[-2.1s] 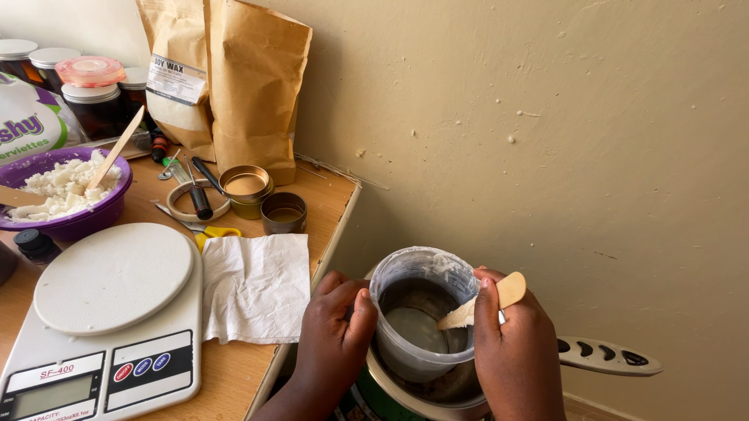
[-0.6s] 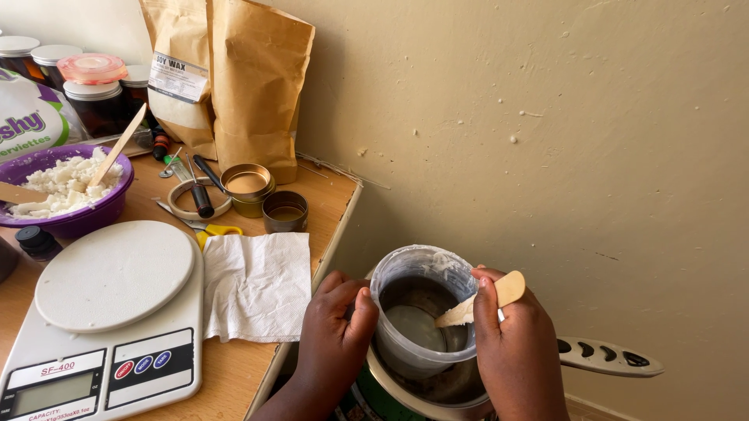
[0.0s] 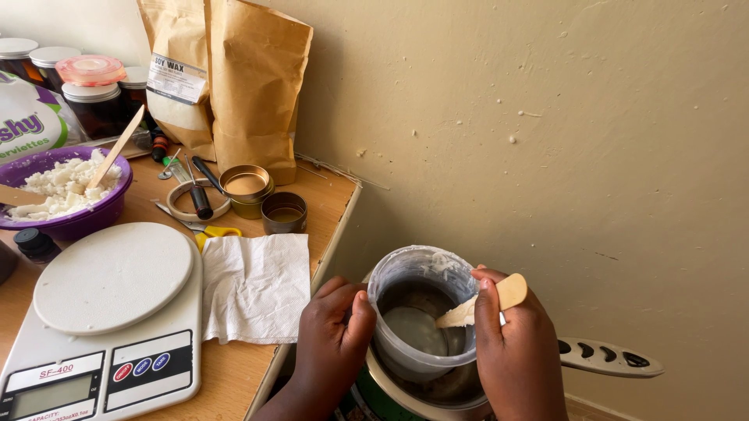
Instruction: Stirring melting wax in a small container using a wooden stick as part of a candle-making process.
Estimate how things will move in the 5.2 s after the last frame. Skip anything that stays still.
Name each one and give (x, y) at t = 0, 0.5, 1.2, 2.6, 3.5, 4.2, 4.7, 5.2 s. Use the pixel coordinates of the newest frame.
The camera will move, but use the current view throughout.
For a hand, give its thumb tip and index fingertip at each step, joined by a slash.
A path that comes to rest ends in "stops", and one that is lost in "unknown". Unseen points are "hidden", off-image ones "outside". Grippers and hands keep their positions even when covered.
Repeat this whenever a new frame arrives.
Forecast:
clear plastic jug: (421, 312) (428, 312) (446, 339) stops
wax-coated wooden stick: (482, 303) (490, 305) (491, 334) (476, 316) (464, 315) (474, 307) (454, 324) (454, 325)
left hand: (363, 295)/(352, 327) (362, 311)/(370, 312) (379, 331)/(394, 310) (382, 335)/(395, 305) stops
right hand: (488, 286)/(474, 277) (487, 290)/(486, 265) (504, 304)/(496, 301) (494, 316)/(479, 303) (481, 321)/(459, 299) (495, 313)/(480, 295) (474, 327)/(454, 309) (472, 325)/(455, 313)

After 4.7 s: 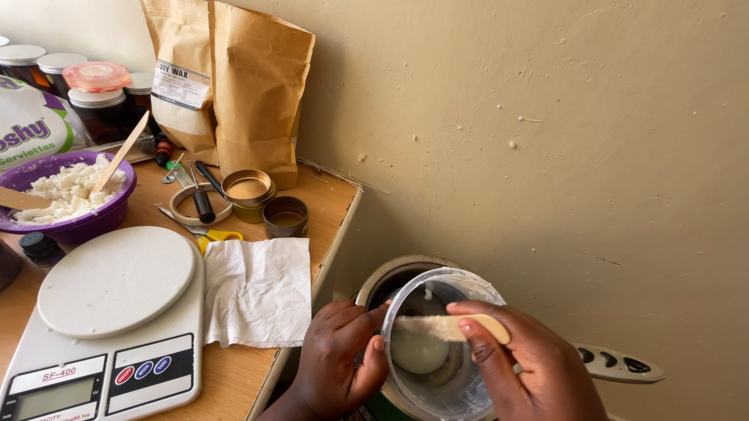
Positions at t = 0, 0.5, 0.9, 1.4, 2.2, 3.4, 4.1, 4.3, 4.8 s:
wax-coated wooden stick: (453, 327) (453, 329) (455, 323) (460, 333) (497, 313) stops
right hand: (473, 330)/(454, 313) (471, 329)/(455, 317) (475, 333)/(457, 311) (483, 324)/(465, 319) (525, 304)/(508, 300) (514, 305)/(502, 304) (513, 304)/(499, 306) (514, 304)/(503, 301) (522, 304)/(506, 301)

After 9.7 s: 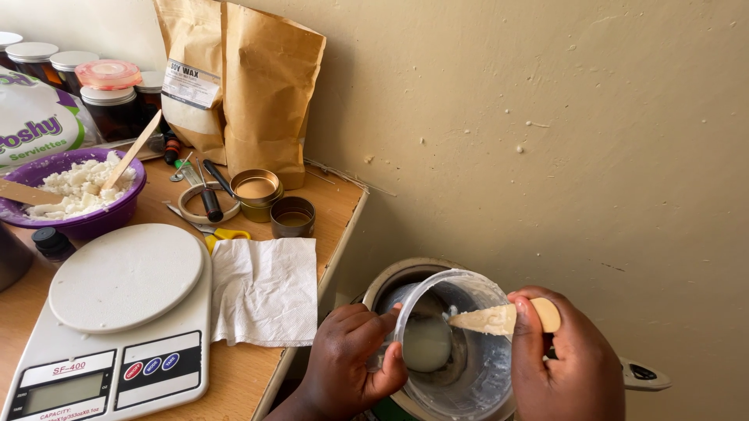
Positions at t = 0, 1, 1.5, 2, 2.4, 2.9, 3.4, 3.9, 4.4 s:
wax-coated wooden stick: (504, 319) (509, 317) (509, 311) (504, 317) (479, 334) (503, 316) (485, 318) (466, 325) (460, 340)
right hand: (530, 305)/(514, 303) (536, 303)/(520, 298) (539, 302)/(521, 292) (529, 305)/(514, 304) (504, 313)/(489, 314) (524, 307)/(510, 300) (513, 315)/(492, 305) (493, 309)/(475, 307) (477, 326)/(464, 320)

